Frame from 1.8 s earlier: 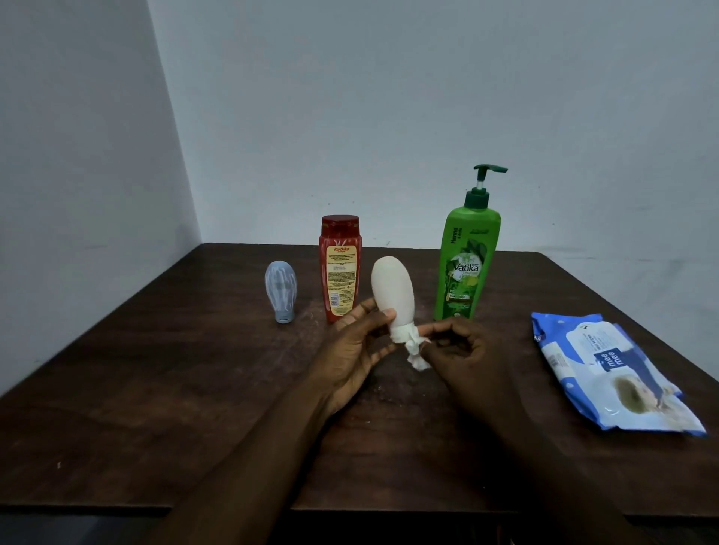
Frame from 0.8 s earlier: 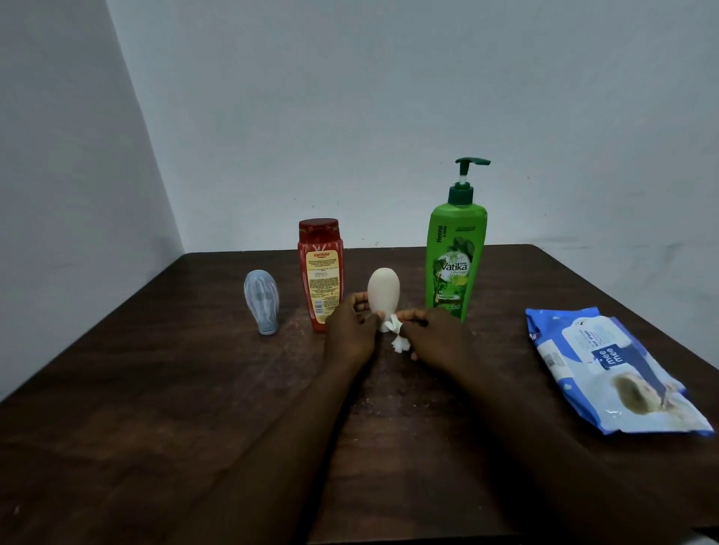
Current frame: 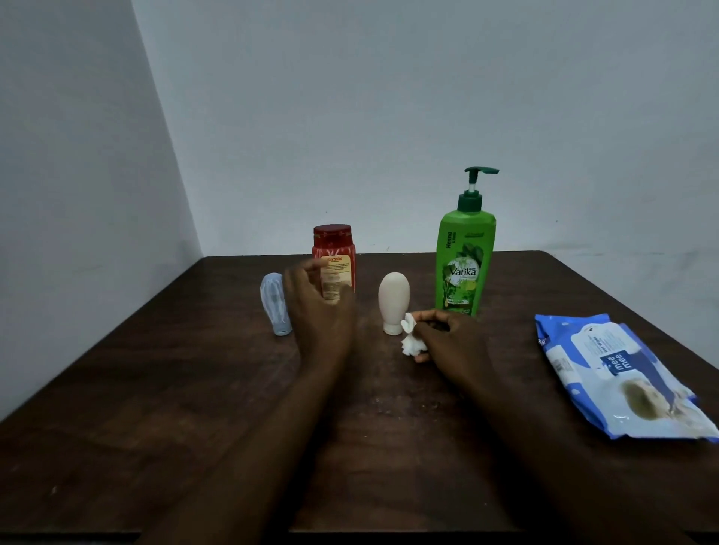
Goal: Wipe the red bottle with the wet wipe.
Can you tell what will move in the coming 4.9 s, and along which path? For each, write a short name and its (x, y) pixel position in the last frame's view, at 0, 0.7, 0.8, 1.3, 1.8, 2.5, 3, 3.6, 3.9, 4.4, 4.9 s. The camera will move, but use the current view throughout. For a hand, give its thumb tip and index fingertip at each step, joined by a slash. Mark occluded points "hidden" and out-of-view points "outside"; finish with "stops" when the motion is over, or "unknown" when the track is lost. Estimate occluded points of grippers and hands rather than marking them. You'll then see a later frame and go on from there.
red shampoo bottle: (335, 267) (340, 288) (347, 298) (350, 338) (349, 342) (349, 343) (346, 345) (349, 343) (350, 345) (358, 378) (351, 348)
white wet wipe: (411, 337) (407, 334) (406, 328) (380, 291) (356, 294) (380, 402) (373, 375) (350, 290) (342, 296) (312, 305) (355, 301)
left hand: (344, 285)/(322, 262) (342, 242)/(337, 237) (345, 246)/(342, 243) (338, 273)/(340, 288) (336, 281)/(345, 286) (334, 281)/(341, 284) (327, 275)/(347, 277) (311, 271)/(345, 269) (310, 271)/(343, 265) (305, 269)/(345, 275) (314, 275)/(346, 271)
right hand: (414, 323)/(408, 321) (406, 318)/(405, 316) (405, 315)/(406, 309) (385, 296)/(381, 272) (360, 295)/(356, 280) (384, 411)/(376, 402) (373, 382)/(365, 363) (354, 281)/(355, 270) (346, 289)/(346, 278) (323, 316)/(309, 307) (359, 294)/(356, 284)

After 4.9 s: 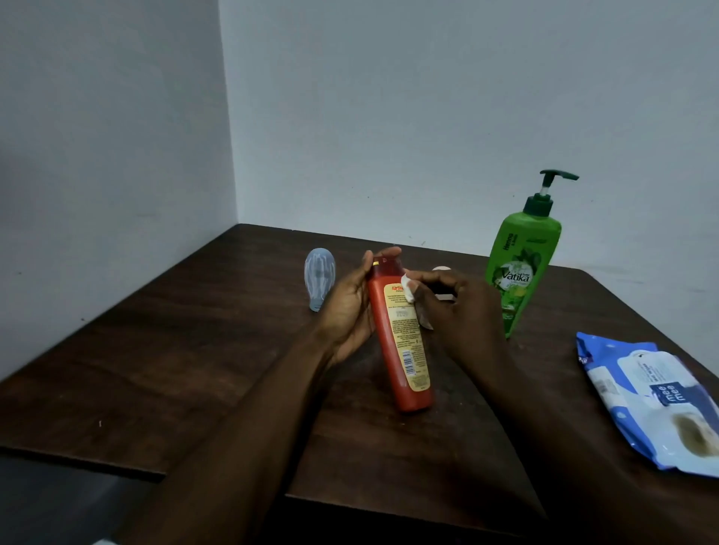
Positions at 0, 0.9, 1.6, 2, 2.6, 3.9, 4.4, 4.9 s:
red shampoo bottle: (400, 334) (395, 347) (391, 343) (386, 329) (384, 341) (383, 334) stops
white wet wipe: (408, 288) (380, 299) (382, 355) (384, 389) (367, 297) (378, 399) (393, 352) (389, 336)
left hand: (368, 255)/(400, 256) (380, 261)/(400, 269) (376, 264)/(397, 275) (371, 259)/(392, 266) (366, 260)/(392, 263) (363, 259)/(393, 266) (361, 255)/(392, 262) (361, 256)/(400, 267)
right hand: (414, 281)/(411, 270) (388, 312)/(380, 298) unknown

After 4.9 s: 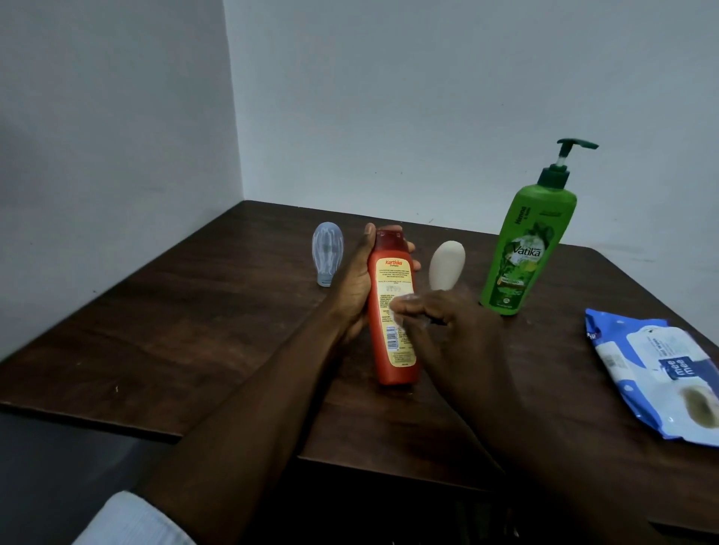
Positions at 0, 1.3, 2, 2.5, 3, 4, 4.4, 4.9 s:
red shampoo bottle: (392, 308) (396, 317) (407, 322) (408, 322) (398, 317) stops
white wet wipe: (398, 308) (386, 277) (414, 259) (427, 350) (410, 364) (411, 271) (404, 367) (402, 300)
left hand: (370, 229)/(409, 239) (385, 233)/(415, 231) (409, 243)/(421, 222) (410, 253)/(418, 239) (403, 247)/(412, 241) (382, 237)/(409, 245) (378, 236)/(407, 245) (375, 232)/(411, 243)
right hand: (404, 319)/(401, 300) (392, 283)/(388, 266) (418, 251)/(415, 239) (432, 363)/(425, 342) (420, 379)/(414, 360) (416, 277)/(413, 264) (417, 393)/(407, 374) (407, 309)/(399, 295)

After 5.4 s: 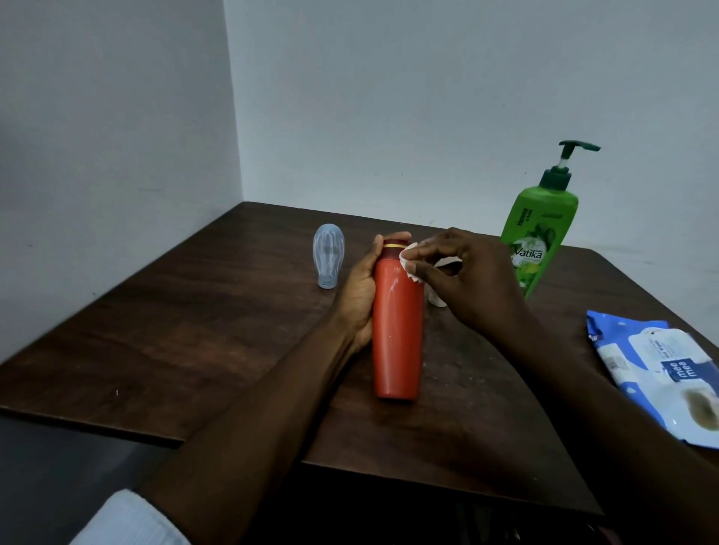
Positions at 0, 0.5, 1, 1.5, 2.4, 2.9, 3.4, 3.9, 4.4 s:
white wet wipe: (409, 262) (380, 338) (373, 361) (386, 273) (392, 262) (402, 309) (415, 362) (416, 325) (415, 365)
left hand: (384, 238)/(411, 241) (379, 238)/(414, 247) (366, 233)/(411, 244) (362, 231)/(413, 237) (395, 245)/(408, 217) (406, 247)/(410, 222) (419, 254)/(418, 250) (425, 273)/(406, 258) (423, 275)/(400, 263)
right hand: (412, 261)/(407, 252) (387, 358)/(377, 342) (380, 377)/(370, 361) (389, 276)/(383, 263) (398, 273)/(387, 259) unknown

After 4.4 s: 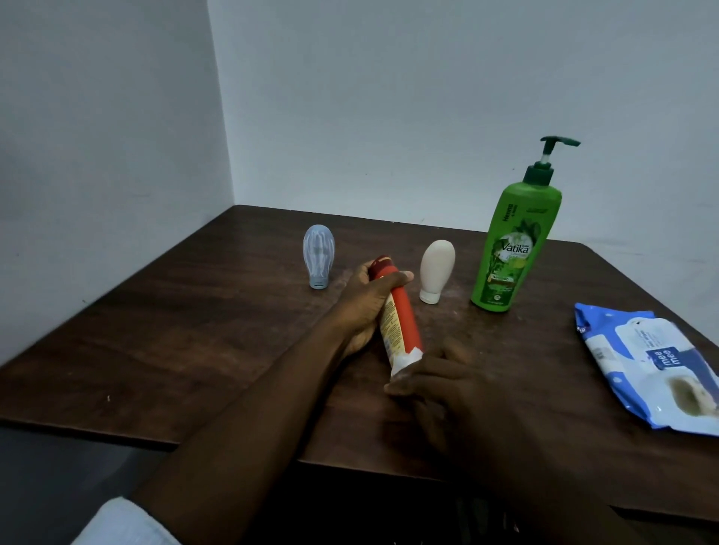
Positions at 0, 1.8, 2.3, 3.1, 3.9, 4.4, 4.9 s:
red shampoo bottle: (398, 319) (383, 292) (384, 292) (384, 296) (399, 304) (398, 300) (424, 311)
white wet wipe: (406, 363) (405, 309) (409, 305) (406, 303) (449, 343) (429, 332) (451, 252)
left hand: (413, 274)/(390, 263) (378, 257)/(372, 270) (379, 259)/(376, 272) (377, 257)/(381, 274) (382, 254)/(373, 263) (412, 247)/(379, 229) (467, 278)/(434, 218)
right hand: (406, 405)/(391, 389) (409, 343)/(403, 317) (412, 325)/(416, 304) (418, 326)/(416, 301) (455, 349)/(459, 323) (427, 341)/(425, 318) (452, 263)/(459, 242)

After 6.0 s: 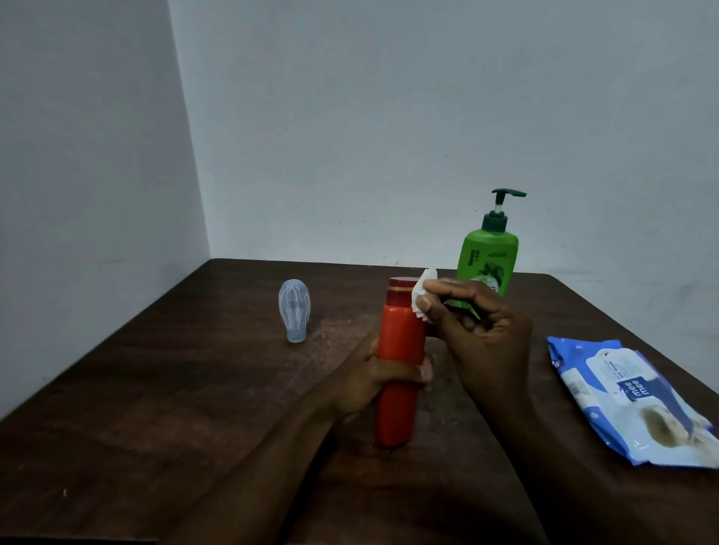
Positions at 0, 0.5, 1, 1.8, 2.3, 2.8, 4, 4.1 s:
red shampoo bottle: (400, 357) (403, 358) (415, 363) (416, 363) (419, 364) (421, 363) (435, 345) (435, 345)
white wet wipe: (424, 292) (425, 287) (438, 282) (419, 282) (419, 283) (443, 293) (471, 288) (460, 282)
left hand: (426, 375)/(427, 339) (433, 378)/(432, 351) (434, 342)/(430, 316) (452, 362)/(428, 303) (454, 361)/(431, 302) (457, 362)/(432, 308) (461, 362)/(438, 305) (460, 361)/(434, 302)
right hand: (426, 301)/(429, 286) (429, 296)/(433, 275) (442, 284)/(444, 267) (423, 314)/(415, 292) (424, 315)/(409, 296) (444, 321)/(438, 297) (465, 276)/(461, 273) (454, 273)/(449, 269)

